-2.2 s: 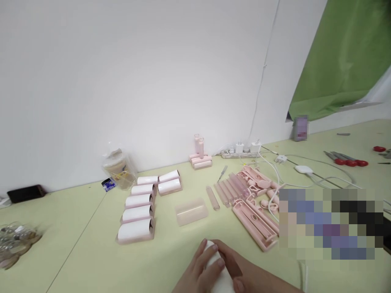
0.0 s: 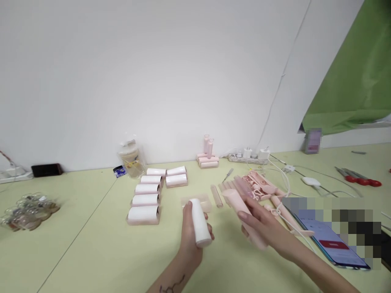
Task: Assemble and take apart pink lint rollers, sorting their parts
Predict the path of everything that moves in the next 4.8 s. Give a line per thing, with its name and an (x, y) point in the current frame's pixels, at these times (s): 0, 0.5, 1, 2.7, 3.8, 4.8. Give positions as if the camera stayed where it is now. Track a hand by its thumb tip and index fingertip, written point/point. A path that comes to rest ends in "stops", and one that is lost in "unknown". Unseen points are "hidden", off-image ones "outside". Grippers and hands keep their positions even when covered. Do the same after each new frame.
white lint roll: (199, 222) (202, 209) (204, 211) (208, 241) (203, 226) (205, 231)
round pink end cap: (204, 243) (208, 227) hidden hidden hidden hidden
pink roller frame: (245, 218) (216, 208) (215, 210) (221, 233) (205, 216) (204, 222)
translucent roller cover: (197, 203) (197, 203) (197, 203) (197, 203) (205, 234) (205, 235)
translucent pink handle tube: (225, 192) (225, 192) (225, 192) (225, 192) (225, 192) (209, 205)
left hand: (191, 201)/(201, 210) (192, 192)/(201, 194) (203, 195)/(198, 190) (212, 255)/(214, 223) (197, 239)/(194, 218) (196, 239)/(194, 217)
right hand: (240, 209)/(231, 204) (210, 193)/(209, 205) (214, 195)/(204, 190) (225, 256)/(225, 244) (212, 223)/(202, 214) (213, 207)/(208, 203)

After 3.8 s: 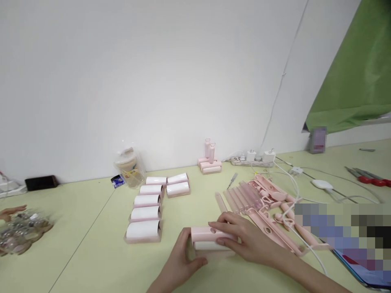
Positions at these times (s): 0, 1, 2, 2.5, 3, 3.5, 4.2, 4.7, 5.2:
white lint roll: (211, 245) (213, 250) (213, 249) (215, 249) (217, 251) (220, 251) stops
pink roller frame: (213, 233) (212, 239) (212, 239) (212, 238) (219, 240) (221, 241) stops
translucent roller cover: (213, 252) (214, 254) (214, 253) (215, 253) (218, 257) (221, 257) stops
translucent pink handle tube: (230, 201) (217, 221) (212, 224) (210, 225) (215, 225) (215, 226) (214, 227) (213, 228) hidden
pink heart-shaped cap: hidden hidden hidden hidden (272, 211) (234, 200) (215, 210) stops
left hand: (204, 258)/(200, 233) (204, 259)/(200, 232) (201, 255)/(198, 230) (200, 246)/(187, 216) (224, 214)/(226, 215) (225, 215)/(223, 224) (201, 203)/(220, 220) (202, 205)/(218, 225) (213, 214)/(218, 220)
right hand: (221, 241)/(209, 230) (221, 222)/(215, 218) (248, 213)/(235, 204) (280, 219)/(274, 222) (270, 208)/(270, 215) (240, 194)/(235, 196) (215, 221)/(208, 210) (215, 221)/(208, 214) (209, 215)/(197, 221)

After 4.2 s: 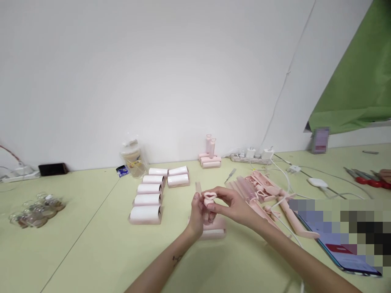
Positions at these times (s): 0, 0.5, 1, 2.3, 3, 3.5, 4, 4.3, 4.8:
white lint roll: (213, 233) (213, 232) (212, 234) hidden (212, 235) (212, 237) (212, 236) (209, 230) (212, 193)
pink roller frame: (213, 225) (212, 225) (213, 226) hidden (212, 227) (213, 229) (212, 229) (210, 222) (212, 186)
translucent roller cover: (213, 237) (213, 236) (212, 237) hidden (212, 240) (212, 242) (211, 241) (208, 236) (212, 197)
translucent pink handle tube: (208, 212) (207, 213) hidden hidden (208, 216) (208, 217) (207, 218) (210, 209) (213, 175)
pink heart-shaped cap: (210, 197) (208, 197) (208, 196) (208, 199) (210, 196) (209, 198) (209, 204) (214, 190) (215, 162)
left hand: (197, 191)/(214, 207) (198, 192)/(211, 211) (207, 199)/(212, 207) unknown
right hand: (208, 205)/(203, 197) (208, 206)/(203, 200) (203, 200)/(193, 205) (202, 203)/(193, 208) (196, 199)/(185, 203) (199, 208)/(184, 214) (203, 210)/(197, 201) (210, 198)/(206, 194) unknown

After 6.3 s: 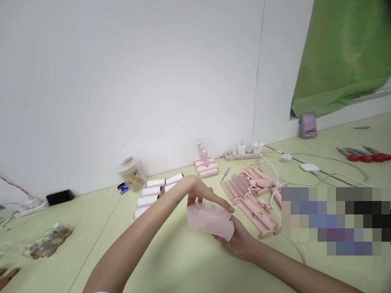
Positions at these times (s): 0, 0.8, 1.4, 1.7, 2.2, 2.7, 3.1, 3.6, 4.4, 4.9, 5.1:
white lint roll: (209, 238) (213, 217) (210, 223) (209, 226) (191, 249) (217, 215) (212, 234) (212, 239) (198, 223) (201, 231) (198, 241)
translucent roller cover: (210, 221) (197, 216) (185, 216) stops
round pink end cap: hidden hidden (105, 252) (118, 247) (142, 240) (169, 231) (190, 236) (199, 231) (215, 222) (213, 231) (201, 264)
round pink end cap: hidden hidden hidden hidden hidden (176, 217) (196, 227) (199, 228) hidden hidden hidden
left hand: (227, 214)/(217, 208) (201, 215)/(200, 196) (141, 243)/(139, 228) (119, 260)/(125, 253) (173, 230)/(174, 217) (175, 214)/(181, 214) (195, 216)/(201, 217) (205, 232)/(202, 216) (183, 219)/(192, 214) (189, 222)/(198, 227) (190, 221)/(202, 220)
right hand: (219, 211)/(212, 217) (214, 215)/(213, 205) (211, 222)/(211, 208) (211, 230)/(208, 212) (204, 264)/(178, 244) (220, 222)/(215, 197) (219, 248)/(202, 222) (219, 251)/(202, 224) (224, 219)/(220, 216) (220, 229)/(215, 218) (206, 265)/(197, 244)

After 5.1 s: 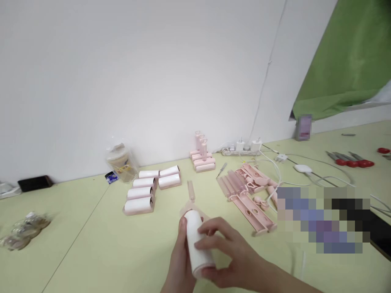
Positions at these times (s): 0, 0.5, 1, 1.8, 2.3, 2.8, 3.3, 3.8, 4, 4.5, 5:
white lint roll: (199, 243) (170, 228) (175, 228) (189, 195) (197, 197) (201, 207) (207, 273) (203, 283) (205, 278) (197, 229) (202, 222)
translucent roller cover: (190, 208) (190, 208) (190, 208) (190, 208) (190, 208) (190, 208) (190, 208) (190, 208) (190, 208) (195, 226) (199, 237)
round pink end cap: (205, 271) (171, 252) (176, 254) (191, 206) (200, 213) hidden hidden hidden hidden hidden hidden
pink roller frame: (249, 213) (249, 213) (246, 208) (205, 202) (209, 197) (213, 211) (223, 263) (221, 271) (221, 272) (197, 206) (205, 211)
left hand: (187, 218)/(200, 217) (167, 212)/(175, 215) (170, 211)/(176, 212) (183, 180)/(192, 188) (192, 180)/(207, 183) (216, 207)/(200, 186) outside/(222, 262) outside/(221, 269) outside/(214, 259) (203, 241)/(194, 208) (196, 248)/(191, 215)
right hand: (205, 268)/(197, 246) (209, 214)/(204, 210) (244, 203)/(240, 196) (204, 178)/(199, 176) (201, 176)/(205, 177) (206, 186)/(210, 185) (236, 272)/(231, 273) (238, 285)/(231, 286) (230, 291)/(222, 282) (206, 258)/(205, 236) (214, 218)/(211, 210)

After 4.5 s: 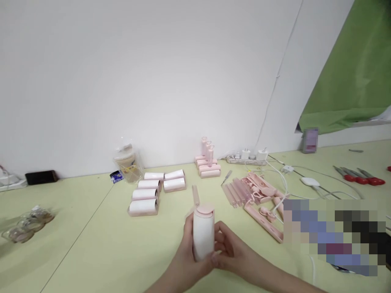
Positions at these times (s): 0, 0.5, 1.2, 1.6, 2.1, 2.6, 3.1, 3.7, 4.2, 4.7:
white lint roll: (203, 234) (208, 228) (211, 250) (210, 248) (212, 249) (211, 250) (208, 247) (214, 251) stops
translucent roller cover: (207, 237) (206, 243) (210, 254) (209, 253) (212, 253) (212, 254) (209, 251) (214, 258) stops
pink roller frame: (206, 211) (212, 217) (210, 240) (209, 238) (209, 239) (207, 241) (207, 237) (214, 241) stops
translucent pink handle tube: (195, 195) (195, 195) (195, 195) (198, 196) (213, 223) (210, 227) (207, 223) (209, 227) (207, 220) (206, 222)
pink heart-shaped cap: hidden hidden hidden hidden hidden hidden hidden (259, 198) (214, 203) (207, 209)
left hand: (212, 247)/(201, 212) (200, 255)/(196, 221) (201, 262)/(196, 236) (203, 264)/(195, 237) (203, 264)/(196, 237) (204, 264)/(196, 238) (200, 260)/(194, 236) (220, 223)/(216, 210) (214, 224)/(217, 226) (216, 226)/(216, 227)
right hand: (214, 264)/(212, 242) (221, 224)/(218, 216) (208, 214)/(206, 212) (193, 193)/(198, 194) (217, 228)/(210, 221) (216, 237)/(213, 231) (260, 207)/(255, 206) (259, 200)/(262, 200) (212, 214)/(208, 201) (209, 221)/(207, 215)

